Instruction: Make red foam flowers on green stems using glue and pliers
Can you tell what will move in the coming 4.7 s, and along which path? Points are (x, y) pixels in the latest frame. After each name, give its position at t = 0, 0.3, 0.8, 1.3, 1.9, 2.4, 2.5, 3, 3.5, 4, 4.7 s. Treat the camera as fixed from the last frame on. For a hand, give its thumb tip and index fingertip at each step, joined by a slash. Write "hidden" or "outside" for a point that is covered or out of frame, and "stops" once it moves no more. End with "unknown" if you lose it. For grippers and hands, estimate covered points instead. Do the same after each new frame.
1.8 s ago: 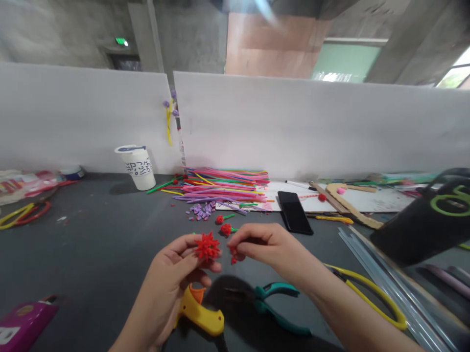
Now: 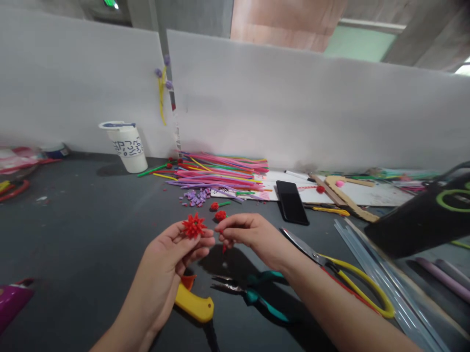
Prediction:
spiky red flower on green stem: (193, 227) (200, 232) (208, 243) (209, 244) (204, 250) (216, 263) (216, 263) (217, 263) (217, 264) (218, 268) (216, 263)
left hand: (203, 233)/(203, 227) (213, 237)/(210, 238) (212, 250)/(209, 240) (211, 250)/(211, 242) (214, 262)/(208, 261) (223, 276)/(209, 271) (224, 278)/(210, 266) (229, 278)/(214, 262) (227, 274)/(216, 276) (220, 270)/(215, 267) (216, 263)/(214, 269)
right hand: (215, 229)/(212, 230) (223, 237)/(224, 236) (230, 240)/(227, 250) (228, 242)/(225, 253) (237, 227)/(232, 228) (241, 245)/(235, 255) (239, 245)/(236, 257) (237, 250)/(234, 261) (242, 247)/(238, 261) (258, 270)/(248, 303) (249, 256)/(239, 276)

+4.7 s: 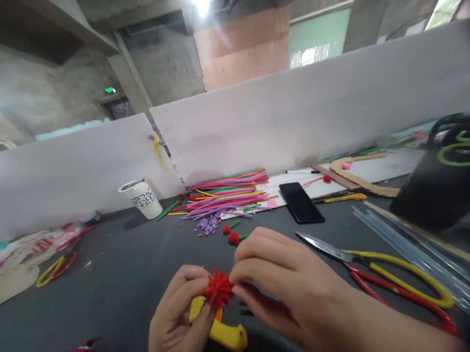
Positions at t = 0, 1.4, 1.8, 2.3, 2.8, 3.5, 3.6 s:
spiky red flower on green stem: (218, 289) (205, 262) (198, 258) (195, 245) (169, 243) (228, 231) (229, 232)
yellow hot glue gun: (218, 330) (218, 330) (218, 330) (227, 301) (232, 282) (277, 220) (272, 221)
left hand: (221, 289)/(221, 295) (194, 278)/(204, 275) (191, 269)/(196, 262) (196, 251)/(195, 245) (167, 248)/(171, 243) (218, 235)/(229, 239) (218, 234)/(229, 238)
right hand: (238, 278)/(237, 297) (222, 283)/(212, 256) (219, 289)/(206, 250) unknown

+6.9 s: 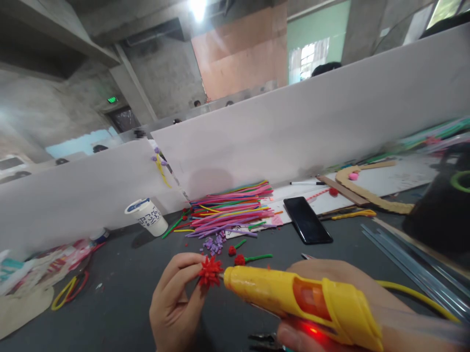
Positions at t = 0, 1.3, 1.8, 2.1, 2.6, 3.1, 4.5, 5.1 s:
spiky red flower on green stem: (210, 272) (210, 272) (211, 269) (207, 263) (191, 273) (183, 292) (234, 290) (234, 290)
yellow hot glue gun: hidden hidden hidden hidden (233, 310) (232, 334) stops
left hand: (203, 273)/(210, 276) (202, 275)/(209, 276) (200, 271)/(207, 272) (200, 270)/(204, 270) (194, 274)/(194, 278) (191, 298)/(197, 298) (232, 291)/(238, 296) (232, 292)/(238, 297)

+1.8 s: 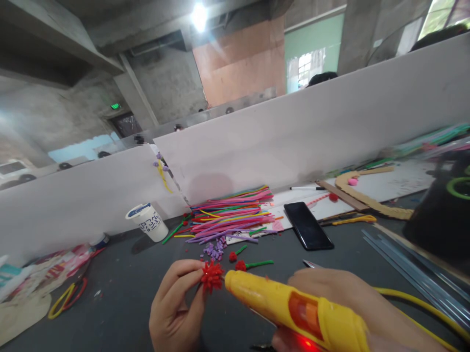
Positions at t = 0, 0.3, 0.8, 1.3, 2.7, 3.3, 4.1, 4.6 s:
spiky red flower on green stem: (211, 276) (208, 270) (192, 279) (184, 298) (235, 297) (235, 297) stops
yellow hot glue gun: hidden hidden (235, 318) (237, 349) stops
left hand: (201, 278)/(208, 279) (201, 277)/(205, 276) (195, 281)/(195, 285) (193, 305)/(198, 305) (233, 298)/(239, 303) stops

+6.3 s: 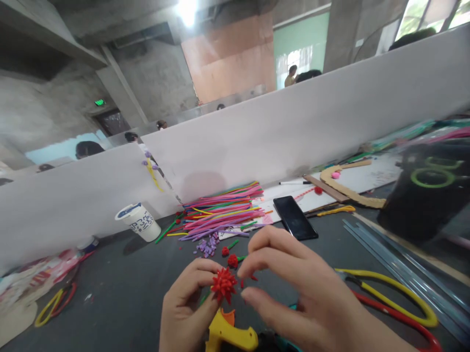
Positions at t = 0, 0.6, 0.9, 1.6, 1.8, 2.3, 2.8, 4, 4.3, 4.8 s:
spiky red flower on green stem: (223, 285) (223, 265) (227, 277) (230, 318) (231, 319) (224, 311) (217, 282) (219, 270) (205, 260) (213, 265)
left hand: (225, 286)/(228, 294) (233, 279)/(228, 278) (235, 290)/(232, 289) (239, 335)/(234, 334) (241, 340)/(234, 336) (231, 329)/(228, 326) (211, 287)/(212, 289) (205, 276)/(212, 271) (196, 268)/(202, 266) (205, 273)/(210, 273)
right hand: (248, 280)/(243, 285) (219, 292)/(216, 258) (224, 294)/(223, 275) (220, 288)/(232, 295) (220, 289)/(232, 295) (234, 290)/(238, 292) (259, 306)/(246, 320) (274, 238)/(279, 264) (309, 172)/(329, 198) (252, 256)/(238, 255)

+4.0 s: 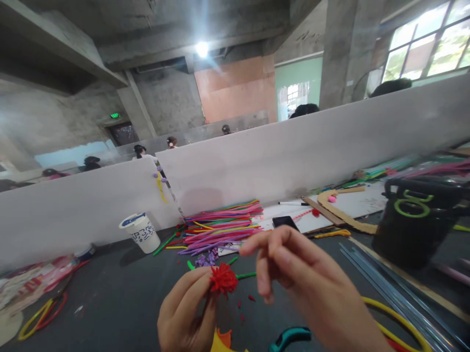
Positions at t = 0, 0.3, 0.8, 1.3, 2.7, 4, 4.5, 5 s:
spiky red flower on green stem: (222, 280) (210, 269) (217, 274) (221, 271) (220, 270) (223, 287) stops
left hand: (208, 285)/(217, 279) (201, 276)/(208, 273) (210, 282)/(215, 280) (215, 282)/(222, 282) (210, 277)/(216, 280) (211, 290)/(215, 289) (210, 293)/(215, 290) (208, 288)/(217, 287)
right hand: (272, 247)/(275, 269) (300, 197)/(317, 220) (254, 265)/(242, 262) (242, 277)/(229, 280) (247, 262)/(238, 269) (252, 283)/(242, 298) (250, 280)/(242, 298) (260, 277)/(249, 288)

